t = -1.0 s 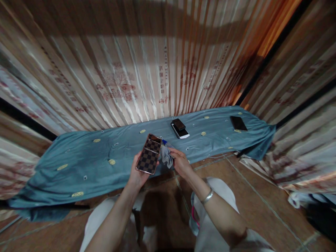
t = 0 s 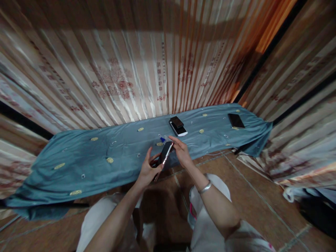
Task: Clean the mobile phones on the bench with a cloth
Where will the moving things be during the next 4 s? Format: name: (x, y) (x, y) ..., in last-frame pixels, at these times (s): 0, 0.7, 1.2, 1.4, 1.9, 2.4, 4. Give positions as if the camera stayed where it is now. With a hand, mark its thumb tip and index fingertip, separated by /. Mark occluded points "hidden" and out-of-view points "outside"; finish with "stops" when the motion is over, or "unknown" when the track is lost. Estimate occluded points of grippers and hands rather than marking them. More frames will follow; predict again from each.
flip phone with brown checkered case: (163, 157) (159, 160) (160, 164) (161, 164) (161, 163) (162, 165) hidden
small grey cleaning cloth: (169, 152) (172, 157) (175, 156) (175, 155) (162, 143) hidden (148, 162)
left hand: (164, 165)/(152, 147) (157, 163)/(148, 146) (150, 157)/(169, 164) (154, 158)/(169, 162) (155, 160)/(166, 161) (156, 160)/(169, 163) unknown
right hand: (172, 144)/(168, 137) (171, 145)/(168, 145) (172, 145)/(169, 143) (171, 144)/(167, 142) (168, 149)/(160, 143) (169, 148)/(161, 141) (149, 178)/(138, 169)

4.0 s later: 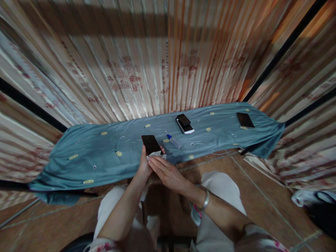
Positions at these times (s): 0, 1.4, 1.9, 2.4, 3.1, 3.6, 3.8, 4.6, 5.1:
flip phone with brown checkered case: hidden (163, 151) (165, 157) (164, 162) (159, 158) (162, 157) (163, 157) (159, 152) (167, 155)
small grey cleaning cloth: (156, 155) (168, 142) hidden hidden (161, 146) (168, 138) (172, 142) (168, 156) (178, 146)
right hand: (158, 171)/(147, 162) (174, 152)/(167, 140) (176, 147)/(169, 138) (171, 149)/(164, 136) (164, 159)/(153, 148) (170, 143)/(166, 135) (172, 140)/(169, 136) (166, 148)/(165, 152) (176, 138)/(174, 140)

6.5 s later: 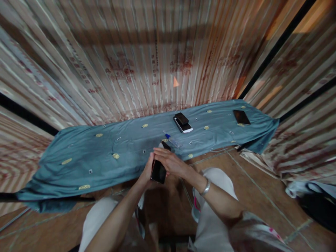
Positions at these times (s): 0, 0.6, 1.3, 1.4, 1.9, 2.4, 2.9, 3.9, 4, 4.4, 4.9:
flip phone with brown checkered case: (160, 165) (159, 167) (156, 166) (156, 167) (151, 164) (151, 158) (144, 152) (142, 151) (139, 151) (132, 151) (134, 149)
small grey cleaning cloth: (160, 147) (159, 145) (157, 143) (157, 143) (164, 146) (161, 147) (154, 153) (155, 156) (152, 159) (146, 167) hidden
left hand: (154, 152)/(167, 160) (154, 156)/(166, 166) (153, 159)/(161, 162) (154, 160)/(161, 162) (148, 158)/(158, 161) (145, 154)/(157, 158) (137, 149)/(149, 148) (134, 150)/(143, 148) (131, 149)/(141, 147) (125, 148)/(137, 145) (134, 147)/(133, 142)
right hand: (159, 161)/(150, 157) (162, 146)/(155, 147) (160, 143)/(155, 143) (159, 143)/(154, 143) (161, 144)/(158, 144) (159, 139)/(158, 142) (151, 147)/(151, 153) (150, 151)/(149, 154) (149, 153)/(148, 157) (146, 157)/(145, 160) unknown

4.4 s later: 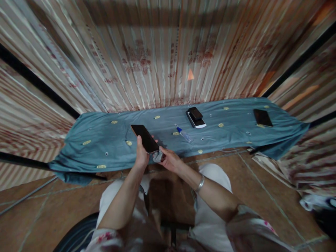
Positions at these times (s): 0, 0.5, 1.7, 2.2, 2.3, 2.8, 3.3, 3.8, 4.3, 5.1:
flip phone with brown checkered case: (145, 139) (147, 138) (164, 149) (155, 141) (154, 141) (157, 142) (167, 155) (163, 152) (161, 148) (150, 141)
small grey cleaning cloth: (158, 156) hidden (177, 129) (151, 154) (151, 157) (153, 155) (167, 136) (161, 144) (164, 140) (161, 151)
left hand: (139, 135)/(150, 134) (148, 136)/(147, 131) (157, 144)/(171, 146) (145, 141)/(162, 144) (144, 141)/(160, 143) (149, 142)/(164, 145) (161, 146)/(169, 146) (156, 145)/(164, 142) (153, 142)/(163, 140) (140, 138)/(156, 136)

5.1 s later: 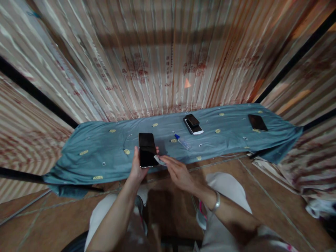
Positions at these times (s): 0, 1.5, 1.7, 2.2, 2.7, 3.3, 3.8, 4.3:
flip phone with brown checkered case: (148, 150) (159, 161) (157, 159) (153, 158) (159, 165) (158, 160) (161, 162) (164, 159)
small grey cleaning cloth: (159, 160) (167, 149) (161, 154) (166, 151) (157, 151) (159, 155) (163, 160) (168, 156)
left hand: (138, 147)/(154, 144) (150, 151)/(161, 150) (147, 150)/(157, 148) (142, 150)/(153, 148) (157, 151)/(158, 148) (165, 161)/(154, 145) (165, 165)/(153, 144) (166, 165)/(161, 143)
right hand: (168, 165)/(158, 159) (172, 152)/(166, 149) (168, 159)/(160, 154) (169, 154)/(164, 149) (161, 162)/(156, 149) (166, 160)/(157, 154) (161, 165)/(155, 158) (163, 161)/(161, 150)

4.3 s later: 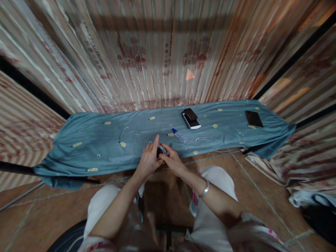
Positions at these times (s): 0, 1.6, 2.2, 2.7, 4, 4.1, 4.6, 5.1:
flip phone with brown checkered case: (161, 152) (154, 147) (153, 148) (154, 145) (163, 146) (163, 144) (171, 138) (180, 133)
small grey cleaning cloth: (164, 150) (153, 151) (156, 144) (154, 149) (168, 150) (170, 150) (175, 148) (186, 143)
left hand: (163, 158)/(158, 136) (150, 145)/(155, 147) (149, 142)/(153, 140) (147, 141)/(152, 142) (162, 145)/(148, 132) (166, 147)/(151, 129) (175, 144)/(164, 124) (170, 129)/(172, 128)
right hand: (160, 155)/(158, 144) (154, 167)/(146, 154) (156, 159)/(154, 143) (153, 166)/(147, 151) (170, 141)/(164, 142) (169, 141)/(164, 142) (174, 138)/(171, 139) (187, 129)/(183, 131)

